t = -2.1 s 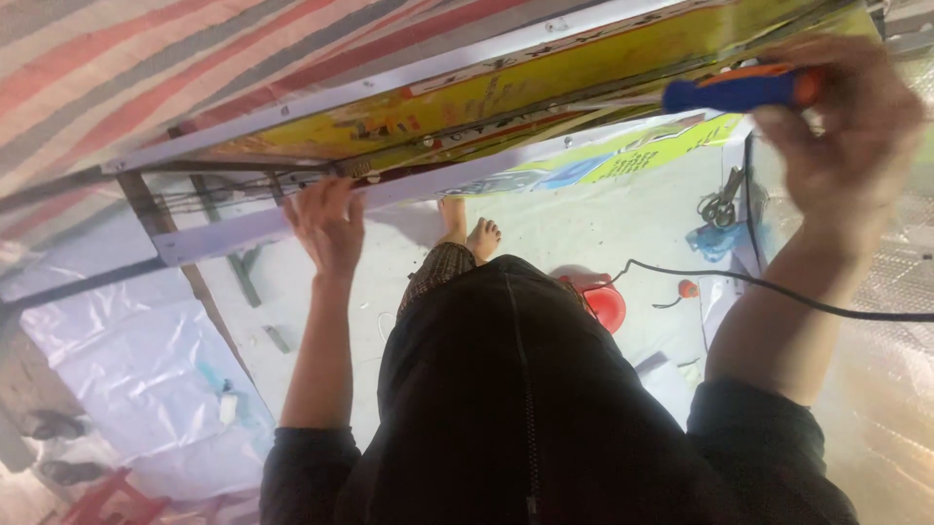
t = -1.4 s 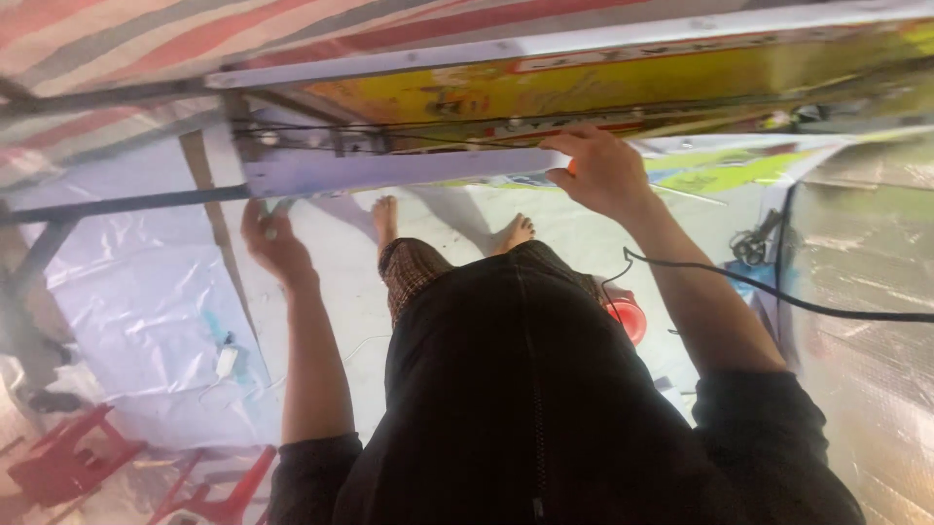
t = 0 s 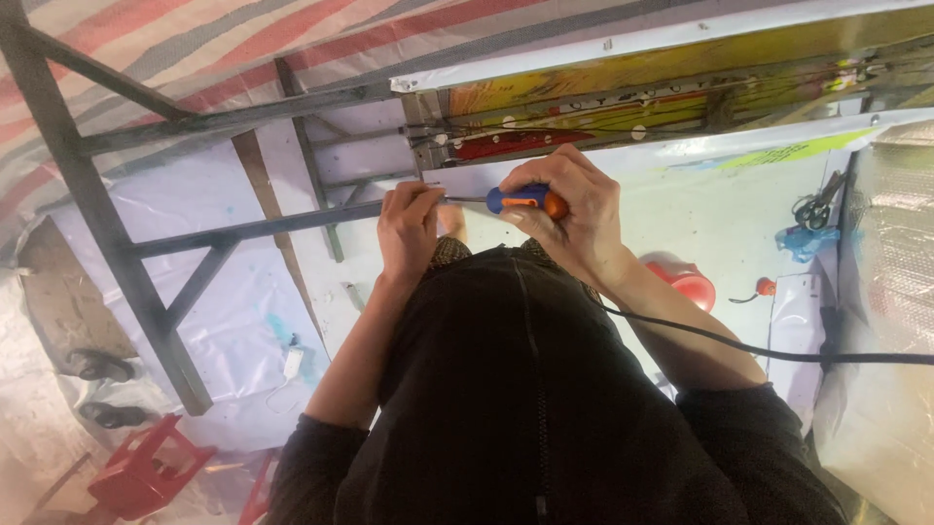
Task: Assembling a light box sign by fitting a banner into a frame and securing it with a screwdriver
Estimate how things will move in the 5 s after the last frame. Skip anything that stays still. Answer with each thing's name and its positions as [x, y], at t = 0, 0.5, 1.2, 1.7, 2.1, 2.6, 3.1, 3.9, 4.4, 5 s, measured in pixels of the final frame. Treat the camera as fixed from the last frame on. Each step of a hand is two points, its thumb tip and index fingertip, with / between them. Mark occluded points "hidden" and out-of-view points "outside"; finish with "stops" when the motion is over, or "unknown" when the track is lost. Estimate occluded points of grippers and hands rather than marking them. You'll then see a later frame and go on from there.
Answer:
blue and orange screwdriver: [506, 200] [500, 218] [480, 199] [472, 202] [473, 194] [455, 209] [461, 202] hidden hidden hidden
left hand: [432, 198]/[442, 196] [437, 200]/[444, 195] [438, 203]/[444, 197] [438, 203]/[443, 197] [441, 204]/[446, 198] [439, 204]/[438, 196] [440, 205]/[440, 196] [427, 203]/[422, 205] [433, 204]/[427, 202] [437, 199]/[429, 196]
right hand: [502, 202]/[504, 179] [500, 230]/[497, 211] [481, 208]/[495, 201] [483, 216]/[464, 205] [469, 219]/[467, 180] [462, 213]/[466, 211] [454, 216]/[450, 194] [430, 248]/[411, 240] [443, 213]/[449, 203] [437, 214]/[440, 204]

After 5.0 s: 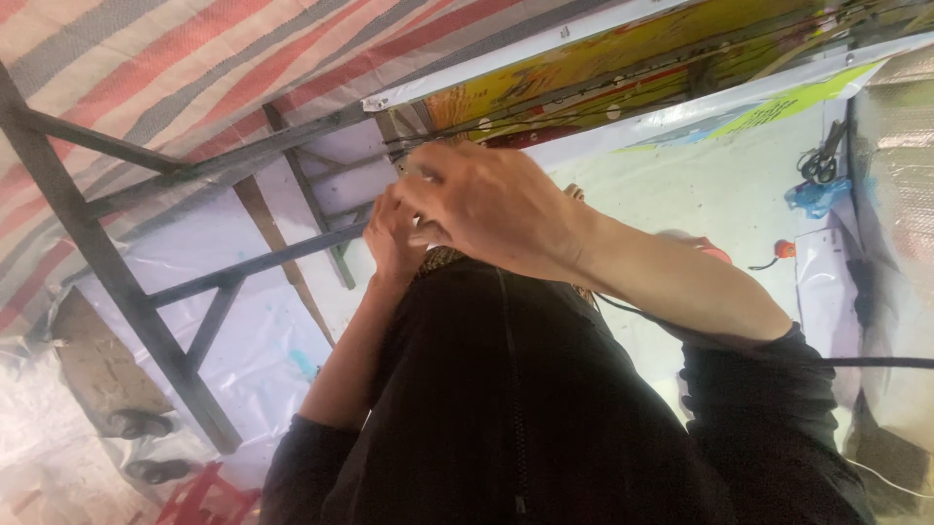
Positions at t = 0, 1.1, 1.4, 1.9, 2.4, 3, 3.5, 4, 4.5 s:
blue and orange screwdriver: hidden [621, 245] [662, 256] [676, 267] [685, 263] [746, 240] [466, 216] [451, 210] [459, 224]
printed lime green and white banner: [649, 128] [724, 137] [700, 152] [702, 159] [706, 155] [690, 162] [672, 162] [646, 157] [628, 158]
left hand: [426, 208]/[418, 207] [435, 210]/[426, 204] [435, 207]/[429, 207] [437, 209]/[428, 210] [436, 210]/[428, 209] [433, 219]/[428, 217] [441, 217]/[427, 220] [435, 225]/[425, 216] [430, 232]/[420, 211]
right hand: [414, 216]/[416, 207] [633, 222]/[635, 218] [688, 233]/[686, 228] [704, 244]/[705, 235] [710, 243]/[710, 231] [751, 192]/[766, 176] [446, 222]/[445, 209] [440, 217]/[448, 216] [446, 228]/[451, 225]

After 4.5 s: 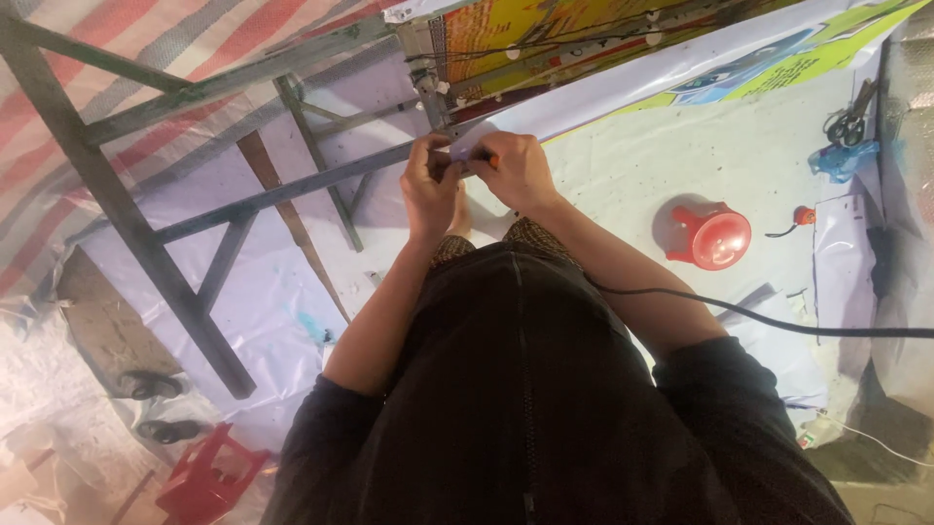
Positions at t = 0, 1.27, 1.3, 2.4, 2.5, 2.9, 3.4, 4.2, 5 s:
blue and orange screwdriver: [486, 157] [591, 207] [594, 208] [566, 156] [564, 155] [562, 152] [566, 157] [566, 159] [568, 166]
printed lime green and white banner: [679, 76] [673, 80] [672, 80] [665, 85] [665, 81] [664, 77] [644, 88] [644, 93] [652, 94]
left hand: [455, 165]/[446, 141] [455, 153]/[430, 135] [455, 152]/[429, 136] [455, 159]/[448, 153] [454, 158]/[447, 152] [452, 152]/[445, 154] [455, 173]/[441, 163] [447, 168]/[439, 180] [429, 170]/[439, 184]
right hand: [472, 162]/[478, 158] [504, 170]/[493, 132] [501, 172]/[490, 132] [489, 128]/[487, 128] [487, 126]/[488, 120] [488, 119]/[483, 118] [484, 118]/[485, 117] [493, 120]/[489, 122] [493, 120]/[488, 125]

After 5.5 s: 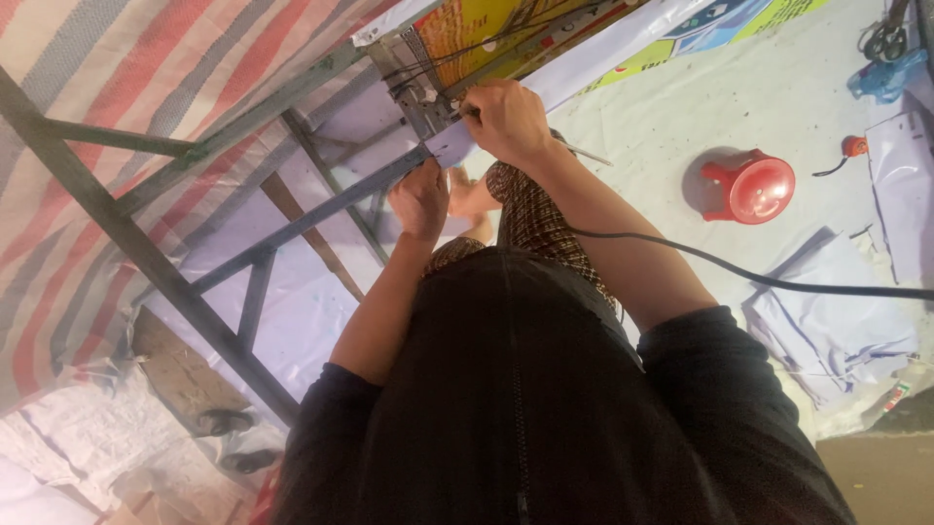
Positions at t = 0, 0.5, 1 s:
printed lime green and white banner: [635, 47] [653, 35] [669, 14]
left hand: [428, 167]/[432, 183] [428, 168]/[430, 186] [447, 156]/[441, 159]
right hand: [480, 111]/[485, 124] [478, 113]/[466, 119] [467, 121]/[464, 114]

